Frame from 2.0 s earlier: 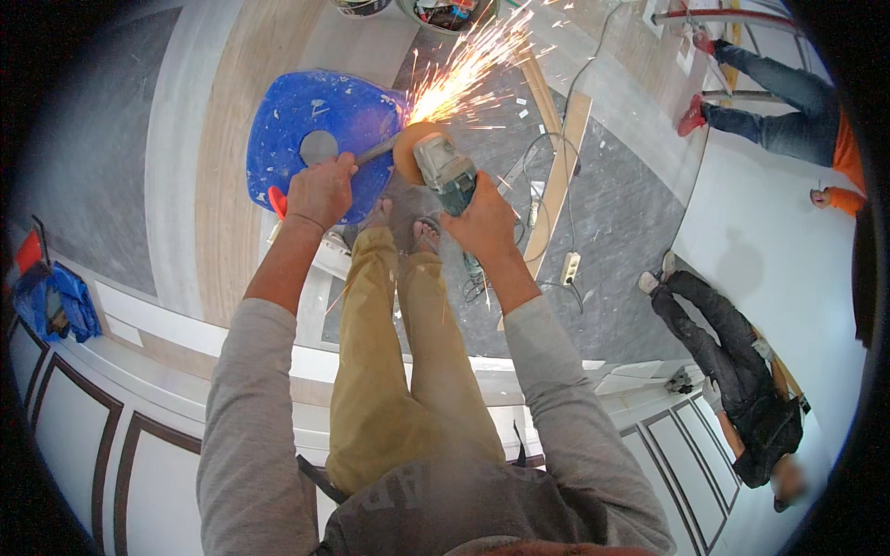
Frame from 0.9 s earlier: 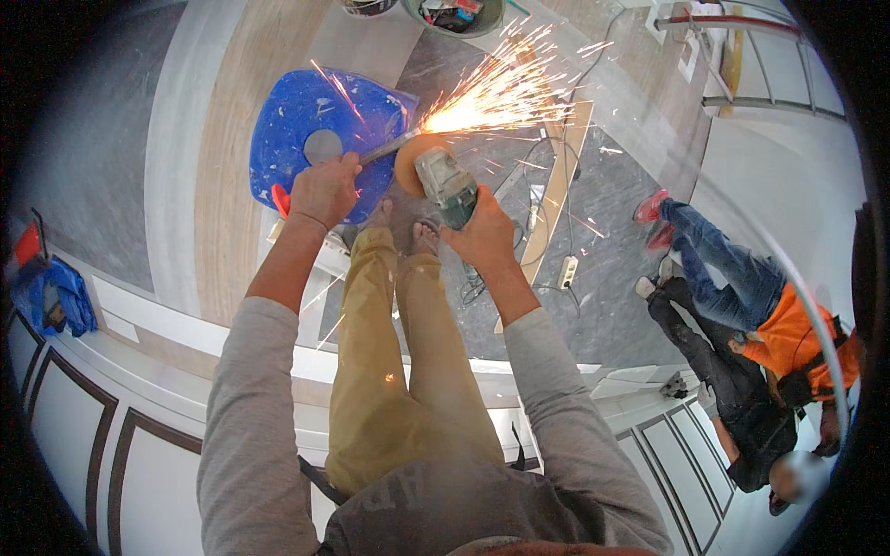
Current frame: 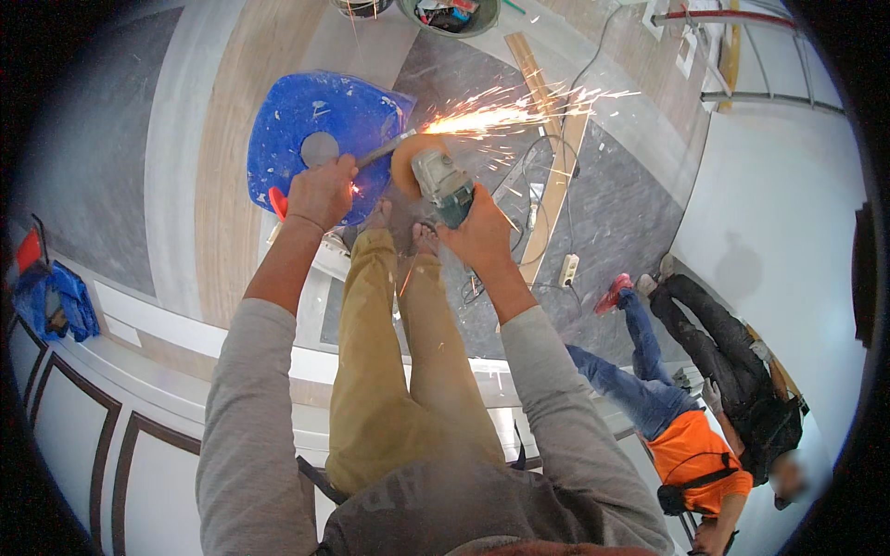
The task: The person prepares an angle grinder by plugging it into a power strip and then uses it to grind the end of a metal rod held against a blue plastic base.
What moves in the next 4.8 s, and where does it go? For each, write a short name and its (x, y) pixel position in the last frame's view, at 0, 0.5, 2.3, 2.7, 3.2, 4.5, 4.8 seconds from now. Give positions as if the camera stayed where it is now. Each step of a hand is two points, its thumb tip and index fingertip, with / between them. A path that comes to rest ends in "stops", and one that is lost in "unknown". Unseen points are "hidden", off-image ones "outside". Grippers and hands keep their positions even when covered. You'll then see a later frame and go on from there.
angle grinder with orange disc: (439, 182) (440, 176) (465, 199) (442, 188) (436, 176) (442, 174) (451, 186)
right hand: (443, 224)/(469, 192) (442, 220)/(469, 189) (458, 242)/(491, 210) (439, 230)/(470, 200) (435, 219)/(466, 189) (439, 214)/(470, 188) (448, 229)/(479, 199)

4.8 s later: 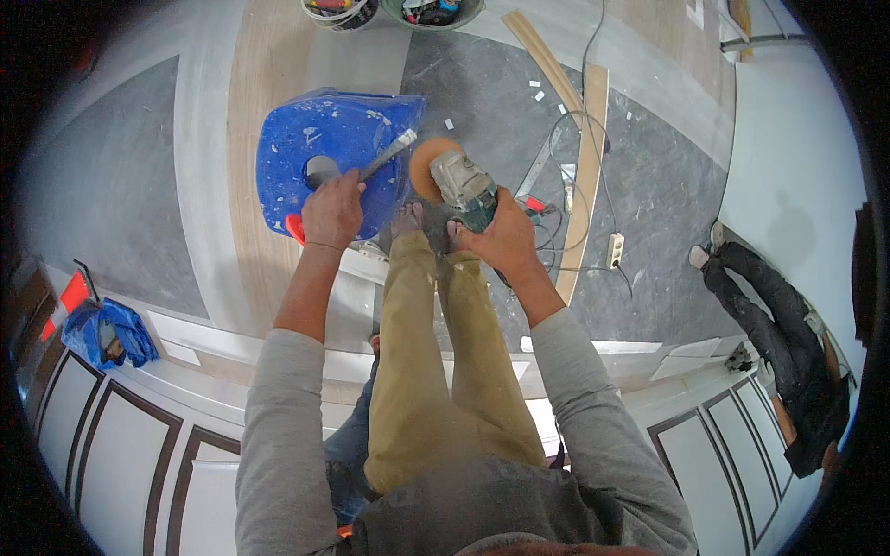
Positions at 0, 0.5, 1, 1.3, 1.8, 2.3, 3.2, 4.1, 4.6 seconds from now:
angle grinder with orange disc: (460, 185) (454, 175) (449, 168) (454, 177) (453, 172) (450, 168) (453, 167) (450, 177) (451, 177)
right hand: (463, 229)/(492, 194) (456, 217)/(484, 183) (453, 214)/(482, 175) (458, 220)/(482, 181) (461, 216)/(484, 180) (460, 209)/(480, 179) (463, 210)/(485, 178) (461, 217)/(483, 188) (460, 218)/(483, 187)

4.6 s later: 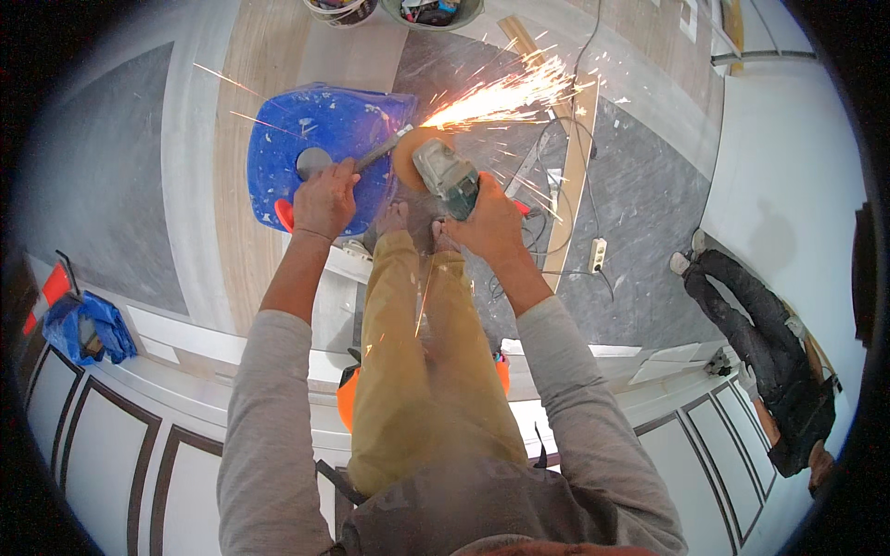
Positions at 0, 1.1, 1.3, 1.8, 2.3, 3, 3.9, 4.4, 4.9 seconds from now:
angle grinder with orange disc: (444, 175) (507, 193) (503, 197) (489, 197) (449, 187) (442, 180) (442, 184) (441, 179) (439, 176)
metal rod (chisel) with red hand guard: (349, 170) (343, 213) (346, 214) (344, 186) (341, 172) stops
left hand: (353, 175)/(349, 166) (342, 218)/(348, 204) (345, 217)/(351, 202) (341, 195)/(341, 182) (342, 179)/(339, 167) (347, 180)/(345, 166) stops
right hand: (452, 216)/(475, 186) (493, 235)/(530, 208) (489, 236)/(525, 208) (481, 242)/(517, 207) (452, 234)/(482, 198) (447, 225)/(472, 190) stops

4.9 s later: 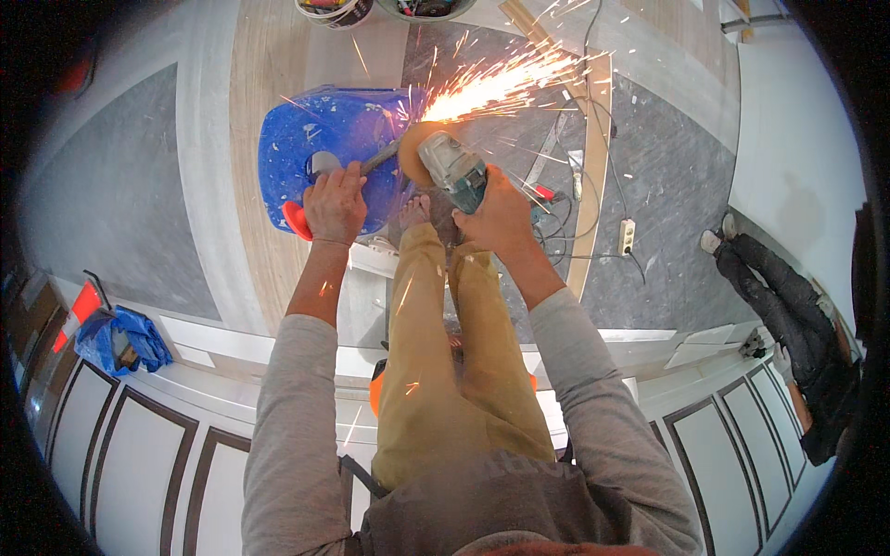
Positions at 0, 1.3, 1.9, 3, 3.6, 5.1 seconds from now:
angle grinder with orange disc: (451, 168) (451, 170) (462, 183) (458, 189) (447, 189) (443, 185)
left hand: (359, 179)/(357, 164) (361, 181)/(357, 164) (360, 179)/(355, 164) (343, 179)/(339, 174) (345, 179)/(342, 173) (351, 178)/(347, 174)
right hand: (459, 212)/(484, 174) (459, 210)/(484, 174) (465, 224)/(492, 189) (463, 234)/(492, 196) (453, 231)/(480, 197) (448, 228)/(474, 189)

